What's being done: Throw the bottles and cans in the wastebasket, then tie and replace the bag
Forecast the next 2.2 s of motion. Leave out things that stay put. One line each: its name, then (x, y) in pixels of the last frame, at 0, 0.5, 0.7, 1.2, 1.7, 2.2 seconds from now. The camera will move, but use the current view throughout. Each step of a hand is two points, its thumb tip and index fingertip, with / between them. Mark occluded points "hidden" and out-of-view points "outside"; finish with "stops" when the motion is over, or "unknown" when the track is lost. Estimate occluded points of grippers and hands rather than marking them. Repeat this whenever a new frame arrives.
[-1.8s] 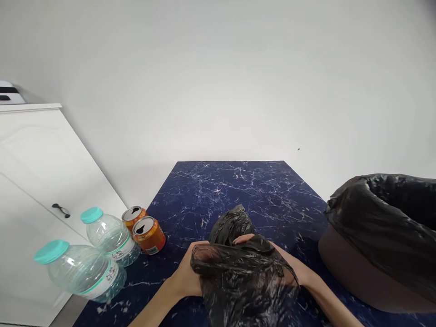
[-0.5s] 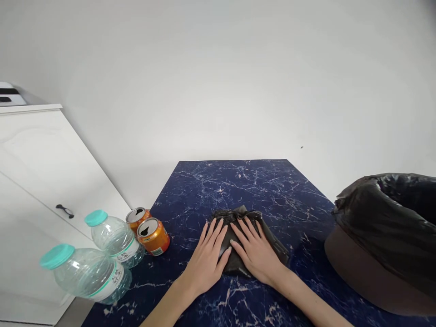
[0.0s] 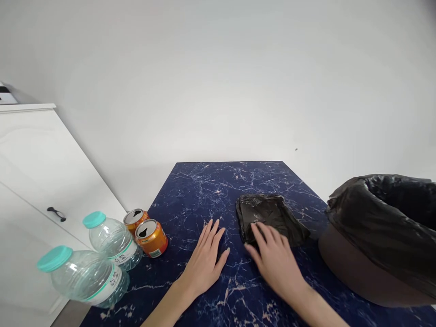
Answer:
folded black spare bag: (270, 219) (297, 198) stops
right hand: (248, 245)/(250, 224) (274, 212)/(279, 207) (275, 214)/(281, 207) (244, 239)/(241, 221) stops

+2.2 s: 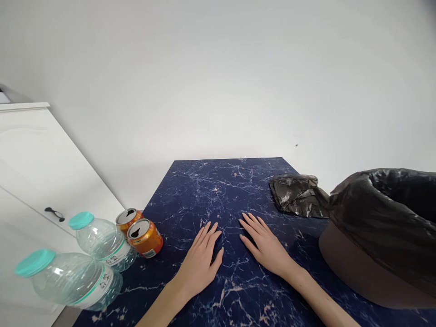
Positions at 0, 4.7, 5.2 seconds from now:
brown wastebasket: (378, 255) (266, 252) (260, 246)
black bin liner bag: (385, 218) (265, 247) (261, 247)
clear bottle with teal cap: (75, 281) (75, 281) (63, 296)
left hand: (222, 251)/(224, 232) (35, 307)/outside (48, 278)/(48, 272)
right hand: (241, 238)/(238, 220) (269, 181)/(263, 167) (271, 182)/(263, 170)

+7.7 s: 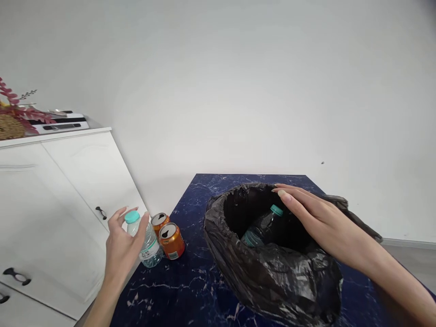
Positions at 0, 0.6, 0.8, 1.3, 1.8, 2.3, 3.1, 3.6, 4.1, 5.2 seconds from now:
clear bottle with teal cap: (145, 241) (197, 204) (264, 157) (282, 202) (293, 227) stops
orange soda can: (172, 241) (172, 241) (172, 241) (172, 241) (172, 241) (176, 241) (182, 236) (210, 167) (247, 232) (247, 232)
orange soda can: (161, 224) (161, 224) (161, 224) (161, 224) (161, 224) (161, 224) (161, 224) (161, 224) (161, 224) (168, 197)
right hand: (281, 195)/(270, 190) (285, 191)/(273, 186) (289, 187)/(275, 183) (297, 186)/(273, 181) (293, 187)/(278, 179) (286, 196)/(274, 184) (282, 199)/(272, 186) (289, 193)/(278, 179) (304, 183)/(293, 171) (296, 190)/(284, 185)

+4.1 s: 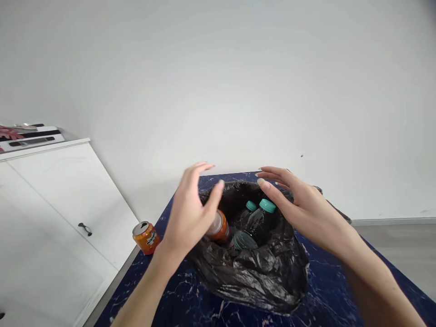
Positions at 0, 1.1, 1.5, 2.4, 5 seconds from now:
black bin liner bag: (249, 255) (249, 255) (249, 255) (249, 255) (251, 213)
orange soda can: (146, 237) (146, 209) (225, 182) (229, 214) (229, 214)
left hand: (222, 185)/(215, 167) (152, 206)/(134, 197) (227, 191)/(224, 157) (184, 182)/(183, 175) (182, 200)/(177, 204)
right hand: (260, 183)/(258, 172) (252, 191)/(247, 186) (263, 186)/(256, 179) (253, 189)/(249, 182) (297, 187)/(309, 164)

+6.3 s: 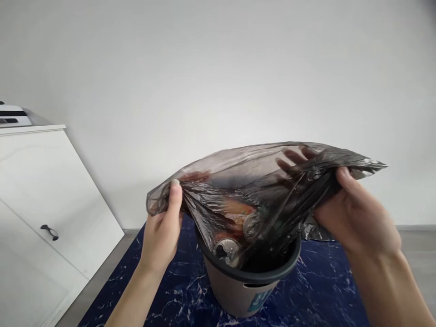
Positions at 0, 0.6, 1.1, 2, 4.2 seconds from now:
brown wastebasket: (245, 275) (245, 275) (245, 275) (245, 275) (214, 208)
black bin liner bag: (255, 204) (248, 233) (244, 240) (243, 250) (415, 265)
left hand: (178, 186)/(190, 184) (178, 179)/(175, 195) (214, 219)/(223, 227) (235, 194)/(238, 215) (222, 198)/(203, 201)
right hand: (340, 166)/(305, 150) (327, 171)/(328, 177) (260, 207)/(266, 219) (205, 219)/(218, 224) outside

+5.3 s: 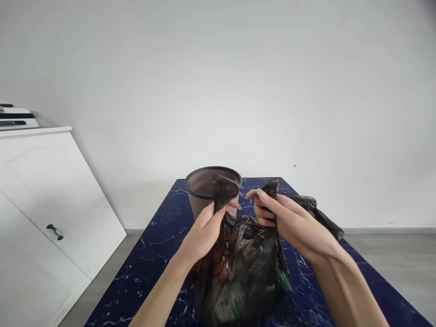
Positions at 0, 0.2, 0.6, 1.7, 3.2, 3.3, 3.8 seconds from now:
black bin liner bag: (242, 265) (247, 253) (248, 260) (238, 267) (236, 275) (236, 276) (252, 265)
left hand: (228, 200)/(239, 207) (217, 188)/(222, 212) (239, 204)/(238, 226) unknown
right hand: (255, 193)/(257, 206) (287, 176)/(285, 191) (261, 192)/(254, 202) (240, 205)/(239, 209) (225, 219)/(239, 234) (232, 208)/(242, 228) (254, 210)/(257, 222)

